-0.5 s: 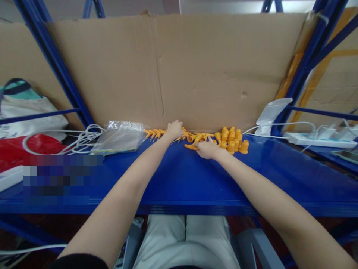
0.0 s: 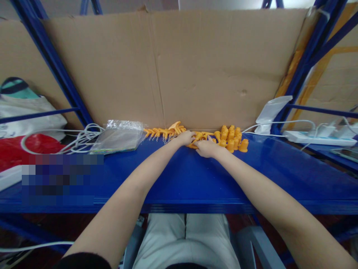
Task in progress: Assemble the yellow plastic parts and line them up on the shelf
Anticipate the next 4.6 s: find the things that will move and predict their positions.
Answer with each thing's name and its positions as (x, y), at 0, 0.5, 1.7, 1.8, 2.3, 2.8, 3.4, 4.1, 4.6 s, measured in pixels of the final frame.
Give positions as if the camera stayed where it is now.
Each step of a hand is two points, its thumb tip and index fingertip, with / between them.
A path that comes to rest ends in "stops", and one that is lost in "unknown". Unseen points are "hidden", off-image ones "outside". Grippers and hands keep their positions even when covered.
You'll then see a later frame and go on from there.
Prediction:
yellow T-handle corkscrew: hidden (189, 123) (181, 133) (180, 133) (179, 133) (178, 133) (180, 132) (180, 139) (181, 142)
yellow plastic sleeve: hidden (199, 125) (194, 137) (194, 137) (196, 133) (194, 133) (191, 141) stops
left hand: (193, 138)/(195, 138) (189, 118)/(189, 119) (179, 138)/(183, 127) (177, 138)/(182, 125) (181, 137)/(176, 127) (180, 136)/(175, 126) (176, 134)/(183, 120) (179, 141)/(181, 130) (181, 143)/(181, 140)
right hand: (198, 148)/(194, 147) (196, 144)/(194, 142) (188, 139)/(189, 139) (188, 139)/(189, 139) (195, 125)/(199, 136) (193, 126)/(199, 134) (183, 148)/(191, 151) (187, 143)/(191, 149) (192, 140)/(191, 140)

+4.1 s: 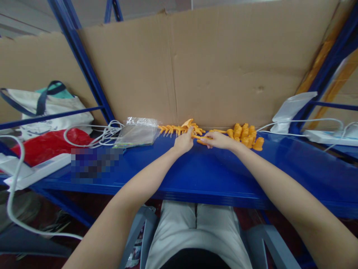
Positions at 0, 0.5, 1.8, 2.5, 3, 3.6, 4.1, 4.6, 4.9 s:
yellow T-handle corkscrew: (201, 142) (201, 142) (201, 142) (203, 141) (210, 132) (206, 123) (194, 131) (193, 128) (191, 130)
left hand: (192, 137)/(193, 127) (193, 140)/(193, 137) (187, 129)/(197, 124) (185, 127)/(193, 120) (192, 128)/(194, 126) (208, 125)/(209, 131) (195, 126)/(197, 129) (196, 131)/(193, 117) (192, 134)/(191, 120)
right hand: (199, 140)/(203, 145) (204, 137)/(203, 136) (219, 139)/(217, 136) (201, 146)/(195, 141) (207, 135)/(202, 133) (205, 129)/(199, 117) (202, 135)/(198, 125) (208, 134)/(209, 131) (207, 134)/(203, 132)

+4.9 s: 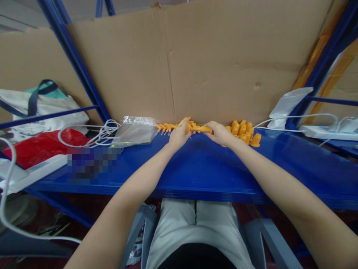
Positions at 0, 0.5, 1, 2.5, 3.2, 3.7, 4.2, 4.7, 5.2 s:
yellow T-handle corkscrew: (189, 128) (188, 128) (188, 129) (186, 127) (188, 124) (187, 115) (191, 119) stops
yellow plastic sleeve: (206, 130) (204, 128) (205, 126) (213, 131) (213, 132) hidden hidden hidden hidden
left hand: (190, 132)/(189, 118) (189, 132)/(187, 121) (189, 132)/(186, 120) (188, 132)/(184, 124) (187, 128)/(187, 124) (185, 121)/(192, 118) (192, 126)/(194, 122) unknown
right hand: (204, 132)/(201, 130) (204, 126)/(204, 126) (206, 130)/(204, 125) (212, 129)/(206, 123) (212, 132)/(209, 130) (219, 123)/(213, 123) (236, 116)/(229, 115) (234, 117)/(228, 116) (238, 121)/(231, 120)

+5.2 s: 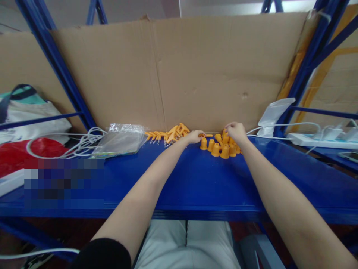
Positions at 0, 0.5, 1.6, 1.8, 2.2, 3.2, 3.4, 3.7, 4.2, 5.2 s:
yellow T-handle corkscrew: (206, 135) (196, 128) (168, 127) (167, 128) (167, 128) (182, 135) (184, 140) (176, 132) stops
left hand: (200, 138)/(205, 136) (192, 126)/(193, 126) (164, 123)/(165, 125) (163, 125)/(164, 126) (164, 124)/(165, 127) (187, 135)/(185, 134) (191, 143)/(193, 140) (175, 135)/(178, 126) (178, 136)/(178, 123) (177, 137)/(175, 126)

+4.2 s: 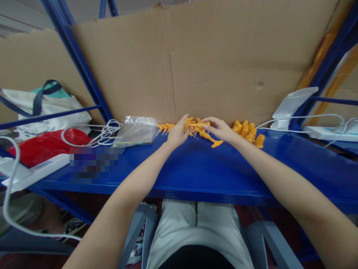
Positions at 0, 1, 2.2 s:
yellow plastic sleeve: (204, 125) (205, 127) (207, 134)
right hand: (202, 126)/(200, 123) (206, 121)/(209, 128) (198, 139)/(207, 140)

